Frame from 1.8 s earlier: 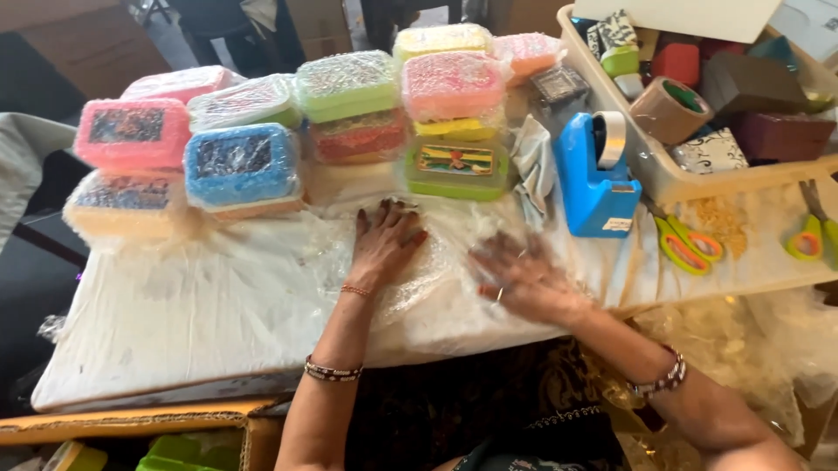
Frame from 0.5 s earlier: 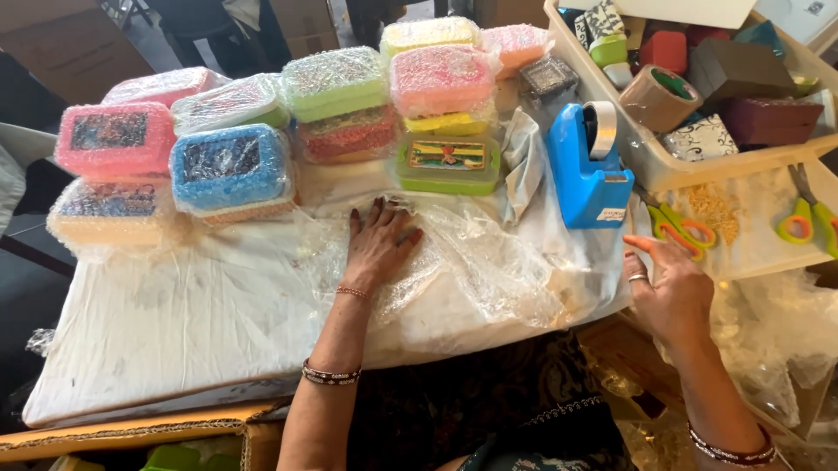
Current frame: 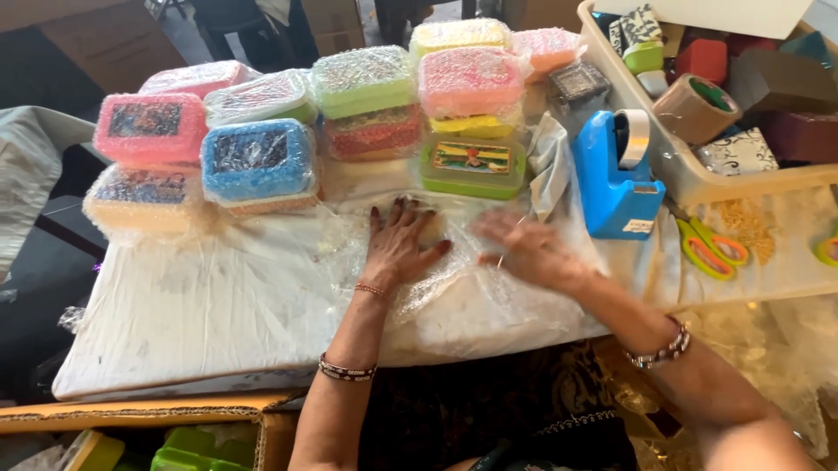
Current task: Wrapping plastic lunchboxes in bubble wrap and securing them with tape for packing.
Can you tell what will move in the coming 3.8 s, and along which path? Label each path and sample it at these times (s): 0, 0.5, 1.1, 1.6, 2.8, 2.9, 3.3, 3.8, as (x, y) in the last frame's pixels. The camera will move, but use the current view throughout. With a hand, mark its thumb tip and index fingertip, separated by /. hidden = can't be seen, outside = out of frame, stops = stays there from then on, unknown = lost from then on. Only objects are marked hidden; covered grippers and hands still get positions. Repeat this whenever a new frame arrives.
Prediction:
green lunchbox with picture lid: (473, 166) (470, 162) (469, 173) (453, 165) (436, 220) (435, 220) (437, 229) (441, 229)
left hand: (449, 246)/(430, 206) (451, 246)/(434, 206) (451, 247)/(433, 208) (418, 206)/(421, 189) (437, 232)/(428, 223) (448, 260)/(432, 240) (438, 292)/(434, 293) (450, 331)/(459, 324)
right hand: (483, 258)/(476, 223) (492, 161)/(505, 136) (488, 175)/(506, 136) (490, 196)/(493, 148) (473, 240)/(467, 218) stops

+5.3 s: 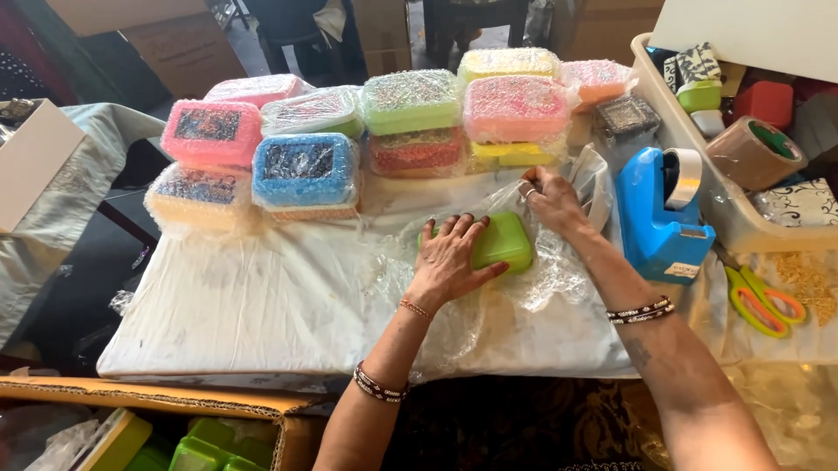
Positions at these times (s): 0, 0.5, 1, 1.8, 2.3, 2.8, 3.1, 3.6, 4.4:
clear bubble wrap sheet: (479, 272) (479, 274) (478, 280) (483, 280) (493, 278) (488, 282) (484, 290) stops
left hand: (506, 268)/(483, 217) (504, 272)/(480, 220) (441, 219)/(458, 204) (465, 201)/(463, 197) (478, 219)/(481, 199) (484, 219)/(482, 189) (488, 229)/(484, 219) (479, 222)/(476, 210) (471, 233)/(478, 230)
right hand: (521, 184)/(524, 181) (528, 183)/(529, 188) (522, 191)/(520, 183) (522, 197)/(521, 189) (546, 189)/(536, 186) (528, 205)/(521, 195) (510, 217)/(501, 208) (513, 216)/(505, 205) (519, 218)/(505, 215)

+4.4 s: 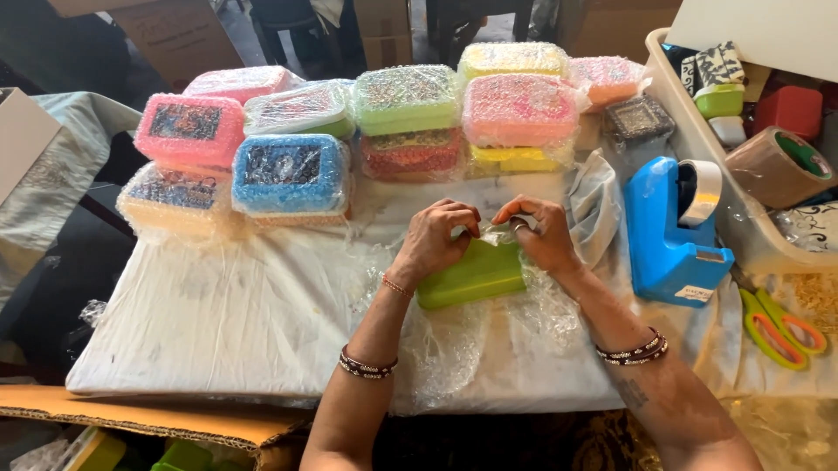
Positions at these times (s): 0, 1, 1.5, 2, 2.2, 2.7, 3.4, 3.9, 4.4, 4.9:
clear bubble wrap sheet: (474, 300) (477, 303) (474, 300) (469, 296) (461, 295) (454, 293) (464, 285) (443, 287) (439, 280) (459, 266)
left hand: (465, 237)/(473, 234) (473, 241)/(476, 232) (468, 229)/(474, 219) (444, 199)/(444, 175) (396, 219)/(364, 181) (360, 242)/(348, 242) (454, 226)/(454, 209) (348, 322)/(357, 261) (412, 357)/(422, 338) (461, 226)/(463, 218)
right hand: (517, 222)/(502, 219) (496, 246)/(494, 230) (489, 240)/(489, 220) (492, 221)/(489, 212) (491, 222)/(487, 212) (487, 221)/(486, 211) (483, 226)/(483, 215) stops

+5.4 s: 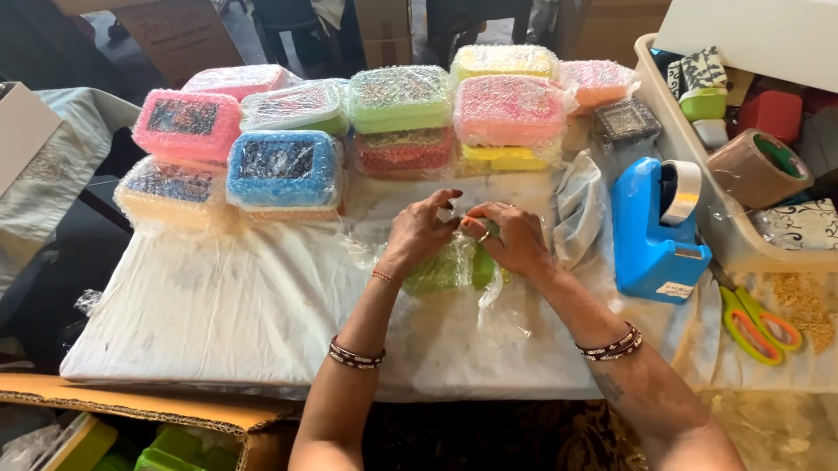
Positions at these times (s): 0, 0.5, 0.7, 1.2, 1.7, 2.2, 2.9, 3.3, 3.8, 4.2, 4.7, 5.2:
clear bubble wrap sheet: (452, 259) (454, 260) (456, 261) (466, 260) (466, 265) (466, 265) (466, 263) (469, 262) (466, 258) (468, 256) (461, 257) (459, 251)
pinch of yellow snack pieces: hidden hidden hidden hidden hidden hidden outside (591, 326) hidden hidden hidden hidden
left hand: (458, 225)/(458, 192) (462, 228)/(462, 214) (461, 226)/(458, 213) (457, 223)/(451, 214) (459, 222)/(452, 214) (456, 222)/(451, 213) (459, 223)/(453, 213) (460, 222)/(454, 212) (461, 219)/(453, 210) (463, 218)/(455, 209) (477, 230)/(457, 213) (463, 227)/(458, 211)
right hand: (466, 225)/(472, 213) (461, 234)/(471, 219) (470, 222)/(476, 214) (717, 242)/(715, 238) (763, 292)/(761, 270) (798, 310)/(783, 286) outside (609, 327)/(597, 309) (494, 446)/(489, 439) (512, 398)/(497, 391) (490, 304)/(496, 295) (467, 226)/(471, 224)

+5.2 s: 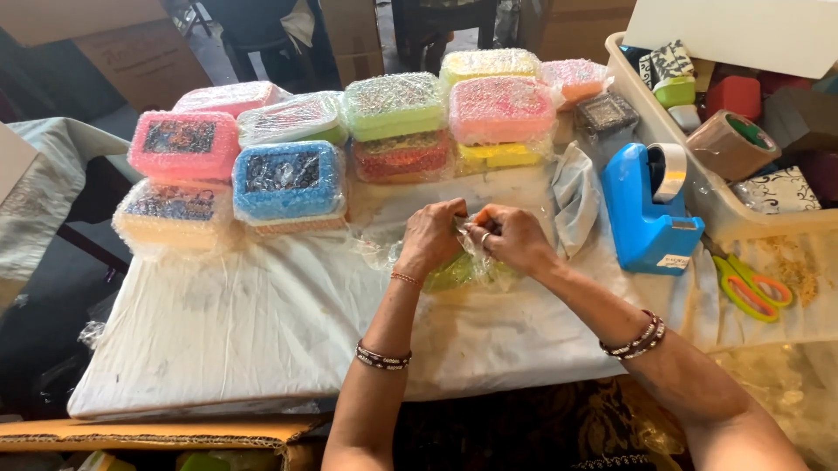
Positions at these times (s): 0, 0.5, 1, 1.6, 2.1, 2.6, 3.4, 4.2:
green lunchbox with picture lid: (469, 258) (464, 254) (461, 249) (458, 249) (449, 249) (441, 243) (445, 239) (443, 236)
clear bubble wrap sheet: (467, 254) (463, 251) (460, 242) (456, 246) (447, 248) (435, 240) (441, 232) (440, 230)
left hand: (468, 229)/(462, 215) (481, 232)/(462, 198) (471, 237)/(449, 187) (468, 233)/(451, 185) (453, 219)/(449, 205) (370, 256)/(348, 286) (425, 223)/(421, 217) (431, 232)/(385, 206)
right hand: (472, 229)/(476, 226) (464, 223)/(465, 225) (490, 173)/(493, 172) (466, 204)/(475, 202) (465, 223)/(470, 212) (464, 217)/(468, 210) (459, 219)/(466, 212) (464, 224)/(459, 206)

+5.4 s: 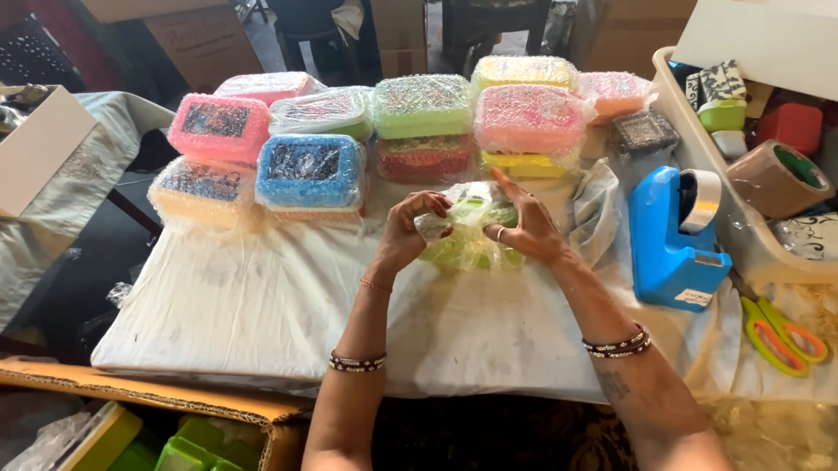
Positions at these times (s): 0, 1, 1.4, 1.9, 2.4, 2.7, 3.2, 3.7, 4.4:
left hand: (452, 232)/(442, 216) (453, 223)/(459, 214) (450, 224)/(461, 214) (447, 230)/(459, 214) (452, 228)/(456, 210) (451, 226)/(456, 214) stops
right hand: (488, 231)/(497, 168) (492, 236)/(465, 226) (479, 234)/(468, 225) (473, 238)/(471, 227) (471, 235)/(464, 207) (473, 232)/(464, 214) (474, 228)/(471, 214) (476, 227)/(470, 217) (468, 232)/(479, 216)

